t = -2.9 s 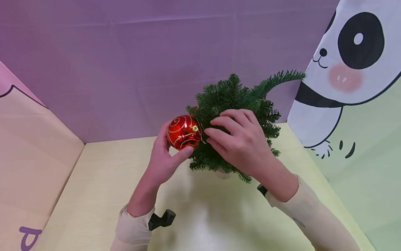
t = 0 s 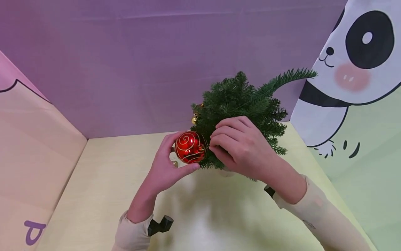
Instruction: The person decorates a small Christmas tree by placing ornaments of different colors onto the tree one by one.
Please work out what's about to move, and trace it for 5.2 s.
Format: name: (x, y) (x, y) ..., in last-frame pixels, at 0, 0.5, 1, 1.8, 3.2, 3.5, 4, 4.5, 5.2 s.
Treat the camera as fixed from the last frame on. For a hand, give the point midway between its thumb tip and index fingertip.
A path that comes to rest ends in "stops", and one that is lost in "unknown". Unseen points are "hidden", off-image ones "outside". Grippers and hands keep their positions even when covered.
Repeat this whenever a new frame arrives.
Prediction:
large red bauble with gold swirls: (190, 147) (195, 154) (205, 177) (206, 167) (208, 139) (206, 137) (206, 137) (206, 141) (204, 144)
left hand: (188, 148) (194, 148) (202, 153) (196, 145) (200, 114) (200, 110) (200, 109) (202, 113) (200, 119)
right hand: (205, 146) (203, 145) (203, 148) (208, 145) (211, 112) (210, 110) (210, 110) (208, 111) (208, 113)

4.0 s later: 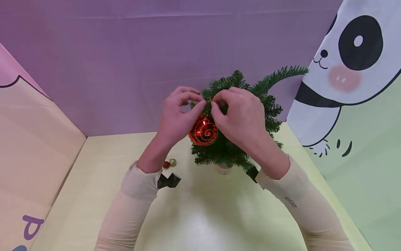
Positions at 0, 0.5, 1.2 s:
left hand: (199, 104) (200, 108) (199, 114)

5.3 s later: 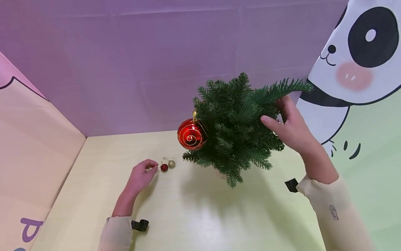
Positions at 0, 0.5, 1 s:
left hand: (153, 164) (148, 170) (148, 181)
right hand: (260, 101) (257, 106) (257, 111)

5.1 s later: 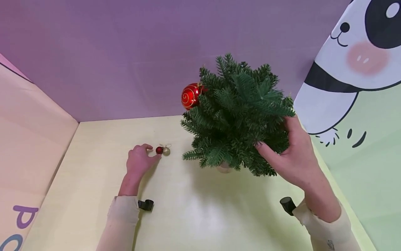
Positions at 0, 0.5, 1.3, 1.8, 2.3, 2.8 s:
small dark red bauble: (159, 150) (159, 149) (152, 151) (149, 156) stops

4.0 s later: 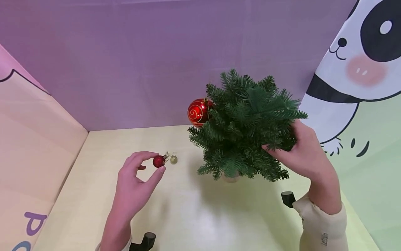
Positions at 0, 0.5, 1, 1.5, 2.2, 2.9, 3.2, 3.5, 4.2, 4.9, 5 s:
small green Christmas tree: (245, 126) (244, 126) (245, 126) (250, 126) (253, 127) stops
small dark red bauble: (159, 161) (165, 161) (170, 156) (178, 163) (180, 164) (186, 159) (189, 158) (192, 155) (199, 148) (204, 145) (205, 145)
left hand: (158, 161) (164, 161) (169, 157) (177, 164) (179, 165) (184, 161) (188, 160) (191, 157) (197, 151) (203, 147) (204, 147)
right hand: (263, 138) (264, 138) (259, 139) (269, 141) (283, 135) (291, 137) (286, 144) (278, 137) (267, 131) stops

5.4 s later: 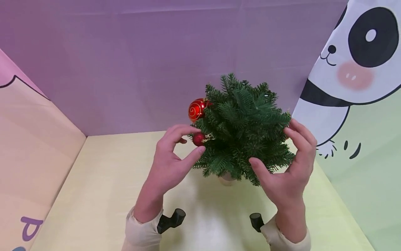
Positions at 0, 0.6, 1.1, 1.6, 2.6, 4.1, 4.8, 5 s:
small dark red bauble: (199, 139) (205, 143) (206, 145) (209, 147) (207, 150) (218, 154) (216, 146) (217, 144)
left hand: (197, 140) (203, 144) (204, 146) (205, 149) (205, 150) (210, 142) (207, 133) (208, 130)
right hand: (263, 142) (220, 153) (215, 145) (217, 145) (215, 141) (219, 140) (221, 128) (221, 126)

